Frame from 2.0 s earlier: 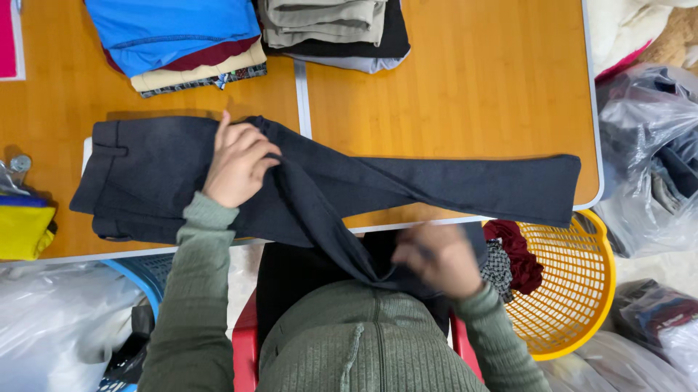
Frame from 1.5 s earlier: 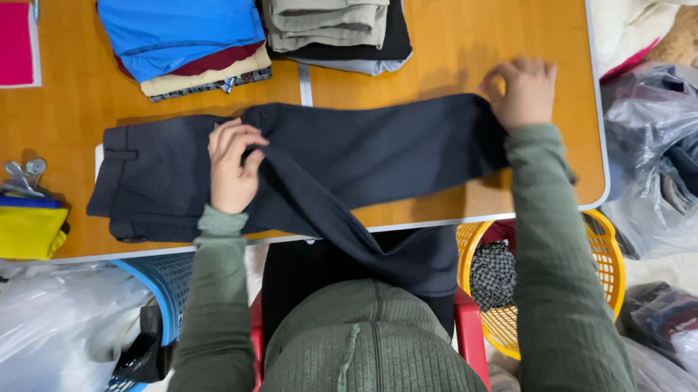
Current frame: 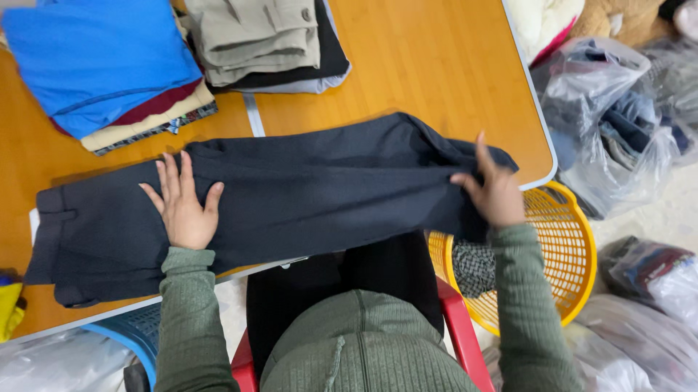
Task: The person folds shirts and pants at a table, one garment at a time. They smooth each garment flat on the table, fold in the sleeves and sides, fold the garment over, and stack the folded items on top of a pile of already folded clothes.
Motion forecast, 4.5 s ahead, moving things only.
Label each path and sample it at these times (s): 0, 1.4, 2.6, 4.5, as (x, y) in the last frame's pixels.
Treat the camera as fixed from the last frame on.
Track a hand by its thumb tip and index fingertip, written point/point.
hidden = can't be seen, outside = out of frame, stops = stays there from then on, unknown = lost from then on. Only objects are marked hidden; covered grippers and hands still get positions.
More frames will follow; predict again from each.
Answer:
dark navy trousers: (278, 207) (278, 198) (282, 189) (256, 187)
left hand: (221, 184)/(182, 153) (246, 172)/(211, 138) (234, 160)/(228, 151) (232, 204)/(232, 182)
right hand: (452, 178)/(482, 134) (498, 89)/(515, 90) (489, 123)/(502, 117) (307, 216)/(306, 186)

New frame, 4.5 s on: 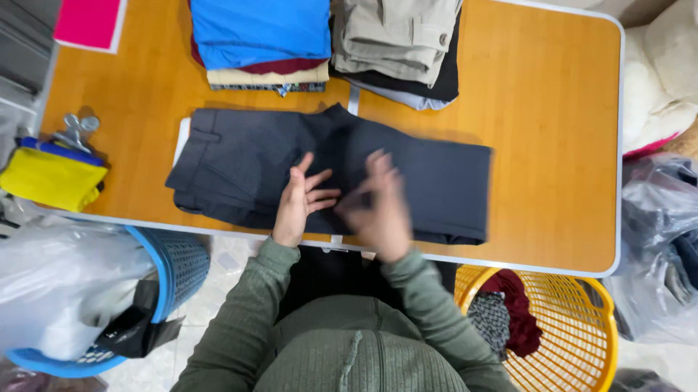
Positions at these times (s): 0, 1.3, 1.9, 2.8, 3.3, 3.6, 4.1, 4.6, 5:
dark navy trousers: (333, 169) (302, 167) (281, 171) (352, 186) outside (424, 14) hidden hidden hidden
black and grey checked pants: (489, 319) (489, 319) (489, 319) (489, 319) (489, 319) (489, 319) (489, 319) (474, 329) (496, 323)
left hand: (307, 175)/(310, 156) (276, 162)/(272, 143) (236, 160)/(204, 156) (306, 175)/(310, 175) (399, 44)/(384, 52) (398, 83)/(384, 77) (489, 331)/(501, 323) (454, 319)/(459, 314) (456, 334)/(467, 327)
right hand: (367, 213)/(379, 186) (274, 218)/(278, 210) (337, 149)/(369, 142) (408, 154)/(420, 144) (467, 37)/outside (495, 220)/(499, 208) (487, 338)/(485, 337) (451, 333)/(453, 336) (458, 371)/(450, 360)

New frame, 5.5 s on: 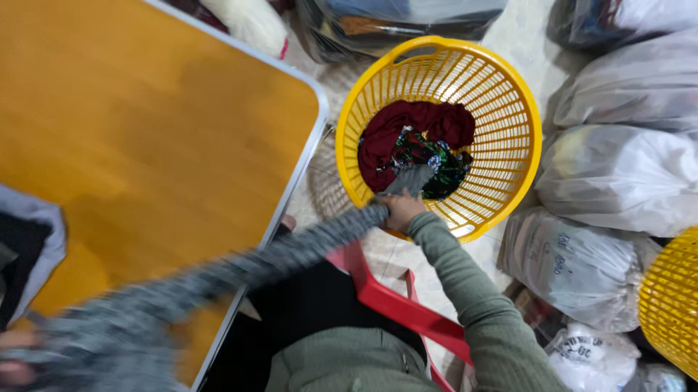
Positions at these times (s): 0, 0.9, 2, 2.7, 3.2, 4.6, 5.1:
black and grey checked pants: (218, 278) (121, 282) (119, 274) (148, 326) (135, 286) outside (33, 314)
left hand: (168, 318)/(194, 288) outside outside outside (47, 351)/(74, 333) outside outside
right hand: (381, 228)/(375, 202) (163, 178)/(147, 134) (130, 61)/(115, 58) (158, 314)/(169, 301) (31, 225)/(42, 215) (182, 370)/(127, 380) (224, 129)/(177, 74)

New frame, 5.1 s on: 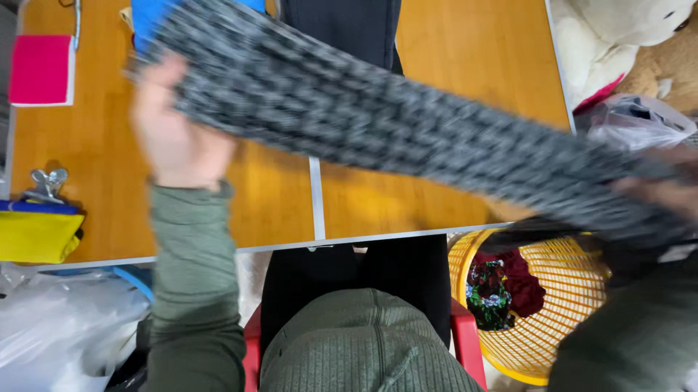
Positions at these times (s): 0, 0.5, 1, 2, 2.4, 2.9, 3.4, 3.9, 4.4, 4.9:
black and grey checked pants: (382, 125) (378, 151) (327, 188) (323, 184) (324, 184) (336, 175) (326, 171) (336, 160) stops
left hand: (164, 66)/(185, 37) (231, 163)/(230, 156) (144, 185)/(129, 175) (252, 172)/(251, 159) (269, 155)/(264, 153) (255, 135)/(249, 131) (326, 228)/(323, 217) (312, 202)/(311, 200) (286, 179)/(281, 175) (233, 156)/(231, 153)
right hand: (588, 191)/(590, 146) (469, 179)/(484, 148) (475, 142)/(490, 145) (521, 193)/(534, 185) (540, 156)/(544, 154) (586, 133)/(601, 139) (464, 238)/(475, 232) (537, 229)/(536, 213) (513, 163)/(533, 166) (593, 162)/(595, 170)

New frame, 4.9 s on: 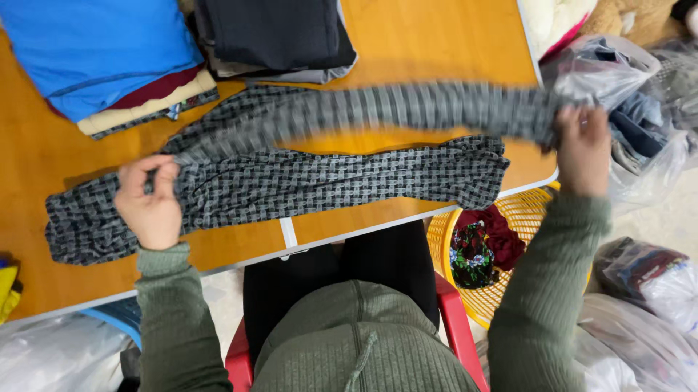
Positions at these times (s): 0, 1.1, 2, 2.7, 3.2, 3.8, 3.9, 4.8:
black and grey checked pants: (294, 158) (276, 136) (351, 163) (369, 160) (361, 158) (409, 152) (405, 158) outside
left hand: (173, 166)/(170, 163) outside/(4, 191) (228, 184)/(201, 189) (301, 148)/(291, 131) (258, 125)/(247, 123) (403, 107)/(375, 72) (398, 119)/(369, 96) outside
right hand: (562, 115)/(565, 123) (538, 105)/(552, 80) (479, 152)/(499, 140) (391, 204)/(397, 198) (299, 225)/(300, 215) (448, 175)/(476, 173) (438, 174)/(463, 173) outside

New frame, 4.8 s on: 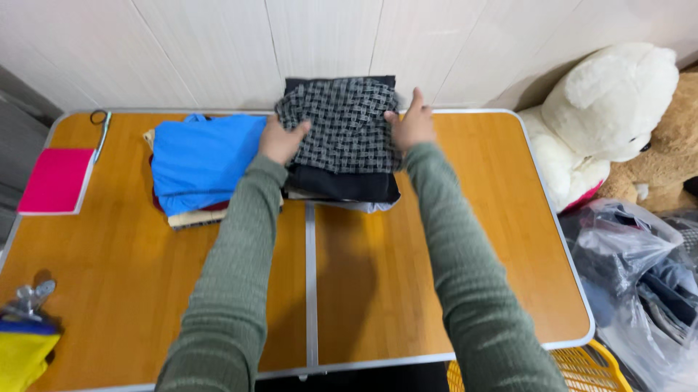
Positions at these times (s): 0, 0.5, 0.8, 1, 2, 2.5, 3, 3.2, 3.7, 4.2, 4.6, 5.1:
maroon pants: outside outside outside outside (512, 373) outside (488, 287) (514, 236) (381, 257) (397, 270) (407, 280) (426, 313)
left hand: (312, 107)/(277, 95) (302, 127)/(281, 102) (334, 153)/(322, 125) (440, 306)/(449, 289) outside outside (314, 225)/(333, 215) (241, 216)/(252, 189) (183, 299)/(196, 276) (358, 287)/(336, 293) (383, 276)/(369, 268) (431, 308)/(444, 268)
right hand: (383, 102)/(422, 76) (378, 125)/(401, 108) (417, 179)/(425, 163) (535, 317)/(531, 308) (450, 376)/(444, 381) outside (611, 384)/(623, 375) (683, 329)/outside (436, 308)/(443, 294) (453, 284)/(476, 294) (455, 239)/(462, 231) (520, 319)/(507, 284)

